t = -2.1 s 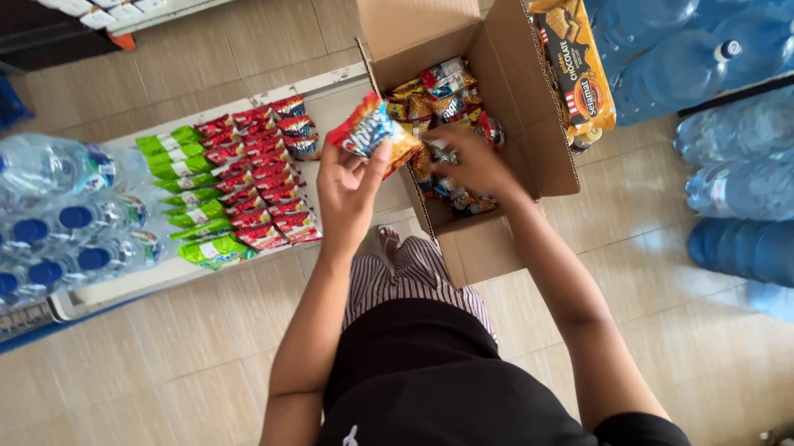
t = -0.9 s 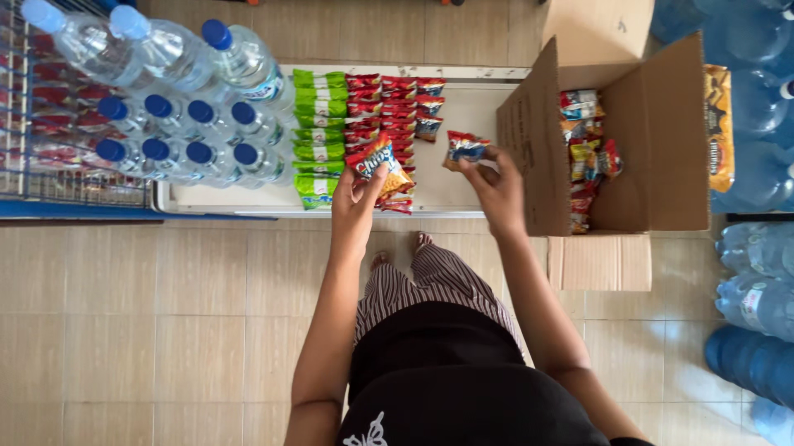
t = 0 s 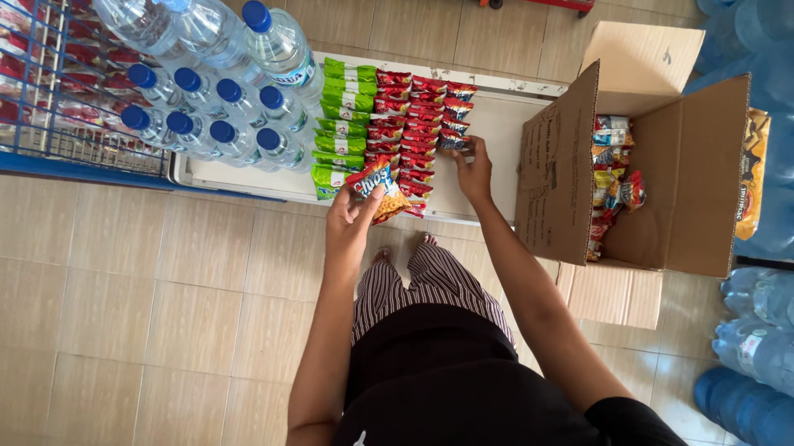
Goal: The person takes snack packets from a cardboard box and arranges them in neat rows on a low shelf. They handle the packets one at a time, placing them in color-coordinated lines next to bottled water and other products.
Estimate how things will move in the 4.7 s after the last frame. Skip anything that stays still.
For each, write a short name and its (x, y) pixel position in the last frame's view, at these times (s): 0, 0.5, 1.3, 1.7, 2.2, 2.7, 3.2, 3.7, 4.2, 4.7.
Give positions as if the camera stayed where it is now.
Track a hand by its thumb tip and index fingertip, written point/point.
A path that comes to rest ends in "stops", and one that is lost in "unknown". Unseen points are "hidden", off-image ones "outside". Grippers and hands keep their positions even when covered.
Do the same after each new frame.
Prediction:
red, blue and orange chips packet: (378, 190) (379, 195) (390, 174) (371, 184) (363, 191) (378, 187) (469, 170) (445, 154) (450, 158) (454, 155)
left hand: (378, 192)/(374, 177) (378, 196)/(375, 181) (388, 178)/(384, 161) (370, 187)/(366, 173) (362, 193)/(358, 175) (379, 192)/(374, 175) (420, 202)/(410, 172) (363, 204)/(370, 191) (376, 205)/(384, 194) (479, 184)/(489, 172)
right hand: (454, 151)/(466, 138) (452, 152)/(459, 138) (413, 213)/(440, 182) (416, 198)/(437, 172) (417, 192)/(439, 165) (438, 188)/(464, 159) (464, 184)/(473, 171) (441, 167)/(459, 152) (449, 171)/(472, 151) (570, 218)/(579, 194)

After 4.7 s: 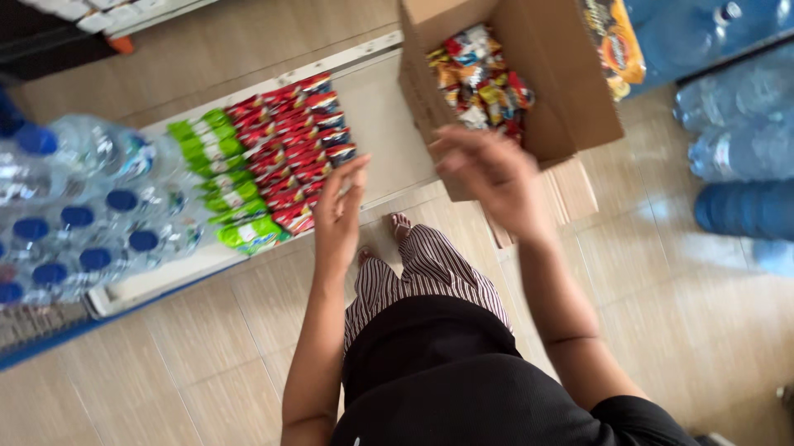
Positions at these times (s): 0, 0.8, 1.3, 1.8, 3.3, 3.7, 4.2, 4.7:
red, blue and orange chips packet: hidden hidden (520, 117) (514, 134) (439, 123) (384, 134) (289, 215) (277, 233)
red, blue and orange chips packet: hidden hidden hidden hidden (461, 85) (520, 61) (371, 192) (364, 169)
left hand: (362, 178)/(367, 161) (451, 164)/(457, 143) (476, 155)/(465, 112) (483, 168)/(479, 146) (450, 140)/(430, 115) (392, 146)/(386, 126) (300, 224)/(294, 211) (289, 246)/(285, 232)
right hand: (454, 166)/(448, 140) (500, 106)/(496, 96) (528, 123)/(549, 89) (528, 122)/(531, 100) (460, 104)/(478, 69) (510, 85)/(516, 57) (383, 211)/(380, 177) (372, 175)/(367, 150)

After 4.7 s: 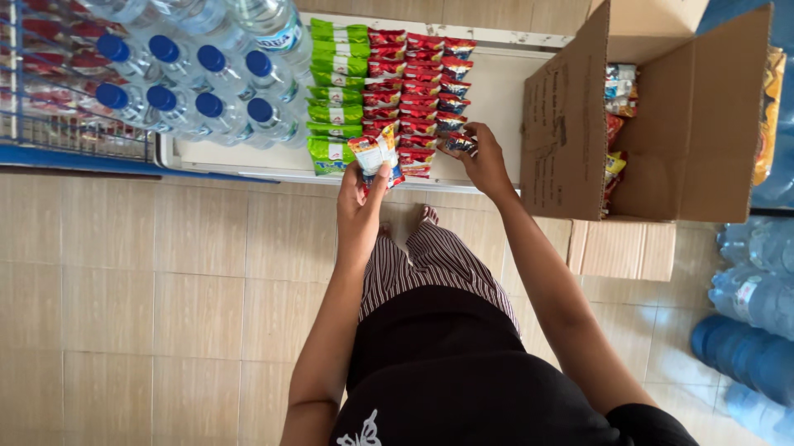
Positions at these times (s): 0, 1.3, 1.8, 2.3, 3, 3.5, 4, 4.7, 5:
red, blue and orange chips packet: (377, 155) (406, 159) (458, 183) (472, 141) (452, 147) (468, 144) stops
red, blue and orange chips packet: hidden hidden hidden hidden hidden hidden hidden (650, 107) (640, 135)
left hand: (383, 171)/(381, 158) (410, 170)/(410, 160) (443, 196)/(470, 171) (416, 174)/(400, 143) (407, 180)/(400, 156) (474, 164)/(476, 144) (611, 167)/(634, 134) (603, 151)/(617, 124) (615, 145)/(614, 111)
right hand: (459, 152)/(467, 126) (464, 147)/(486, 113) (482, 174)/(466, 158) (471, 155)/(482, 140) (453, 162)/(468, 135) (510, 199)/(516, 167) (602, 145)/(595, 118) (650, 128)/(664, 100) (659, 152)/(661, 123)

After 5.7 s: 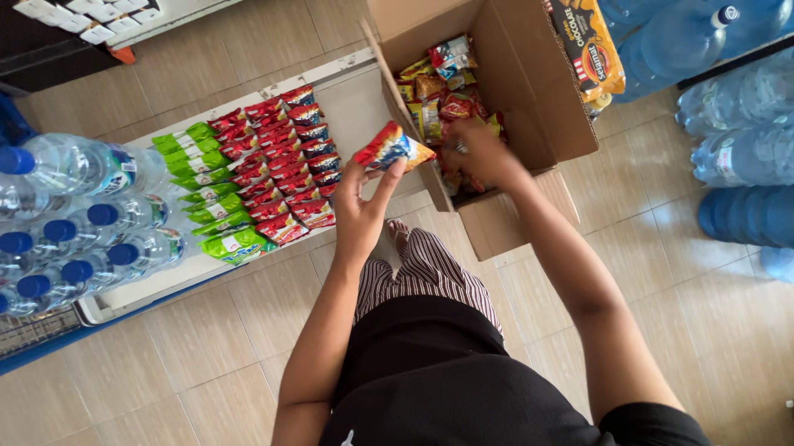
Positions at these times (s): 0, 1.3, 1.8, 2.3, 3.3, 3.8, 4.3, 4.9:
red, blue and orange chips packet: (393, 151) (244, 253) (248, 250) (278, 232) (278, 239) (280, 239) (279, 240) (285, 231)
red, blue and orange chips packet: (457, 147) (369, 195) (376, 201) (378, 195) (359, 200) (359, 199) (357, 200) (343, 216)
left hand: (399, 166)/(394, 151) (255, 264)/(257, 258) (259, 261)/(261, 257) (286, 248)/(280, 234) (288, 253)/(279, 237) (290, 254)/(280, 237) (290, 255)/(279, 237) (290, 239)/(295, 247)
right hand: (447, 156)/(448, 137) (372, 206)/(374, 183) (380, 209)/(385, 185) (375, 208)/(381, 183) (368, 208)/(372, 180) (370, 209)/(372, 182) (367, 208)/(367, 186) (377, 188)/(373, 171)

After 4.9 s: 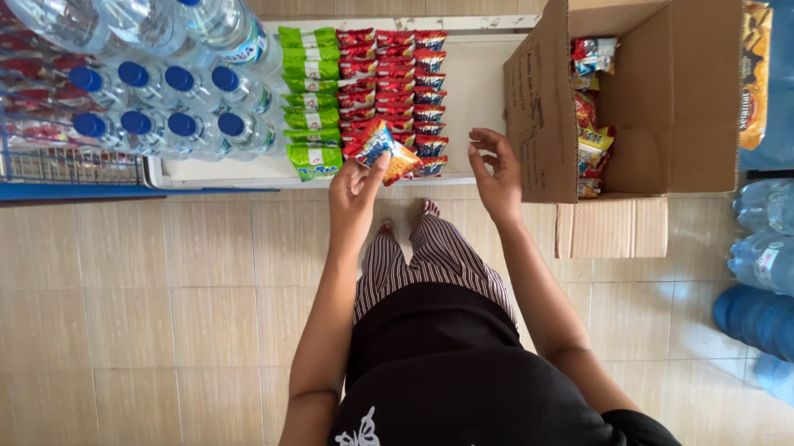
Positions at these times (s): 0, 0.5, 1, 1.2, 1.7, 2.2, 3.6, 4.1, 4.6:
red, blue and orange chips packet: (382, 150) (445, 147) (470, 64) (459, 66) (456, 61) (457, 48) stops
left hand: (384, 159)/(379, 171) (441, 172)/(433, 135) (403, 142)/(400, 120) (391, 137)/(390, 121) (391, 131)/(392, 117) (432, 103)/(432, 84) (562, 153)/(579, 119) (562, 150)/(574, 119) (557, 155)/(570, 125)
right hand: (472, 151)/(475, 132) (449, 154)/(461, 124) (468, 66)/(483, 54) (459, 68)/(475, 53) (460, 67)/(480, 50) (471, 117)/(483, 83) (534, 113)/(542, 69) (532, 113)/(541, 84) (555, 82)/(558, 72)

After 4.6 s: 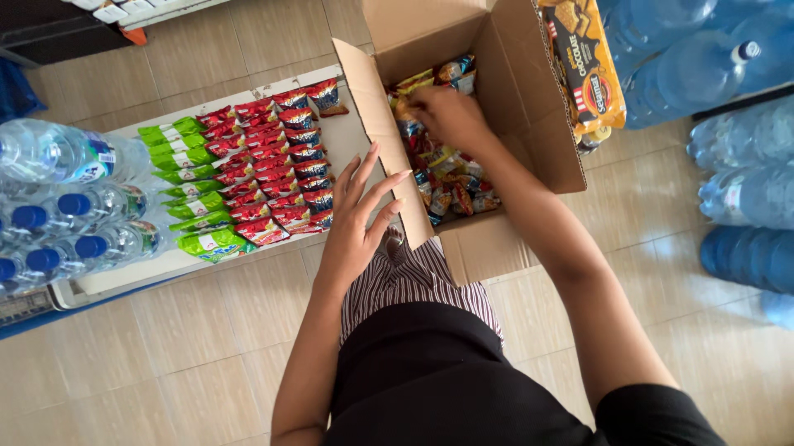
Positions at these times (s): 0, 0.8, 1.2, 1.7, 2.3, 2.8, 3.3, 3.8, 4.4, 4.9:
red, blue and orange chips packet: hidden (396, 142) (260, 211) (226, 235) (225, 244) (234, 236) (233, 242) (260, 229) (316, 141) (346, 128)
red, blue and orange chips packet: hidden (424, 197) (294, 271) (353, 163) (342, 119) (339, 116) (344, 115) (321, 116) stops
left hand: (402, 204)/(404, 173) (367, 228)/(366, 165) (254, 221)/(260, 197) (228, 242)/(215, 214) (226, 248)/(218, 222) (236, 242)/(230, 219) (238, 249)/(231, 225) (257, 241)/(247, 229) (247, 237)/(241, 214) (233, 251)/(235, 231)
right hand: (412, 113)/(413, 102) (435, 151)/(441, 134) (292, 260)/(291, 216) (347, 174)/(356, 158) (346, 128)/(355, 103) (343, 132)/(351, 99) (345, 130)/(348, 101) (325, 144)/(330, 120) (307, 155)/(317, 132) (347, 139)/(358, 121)

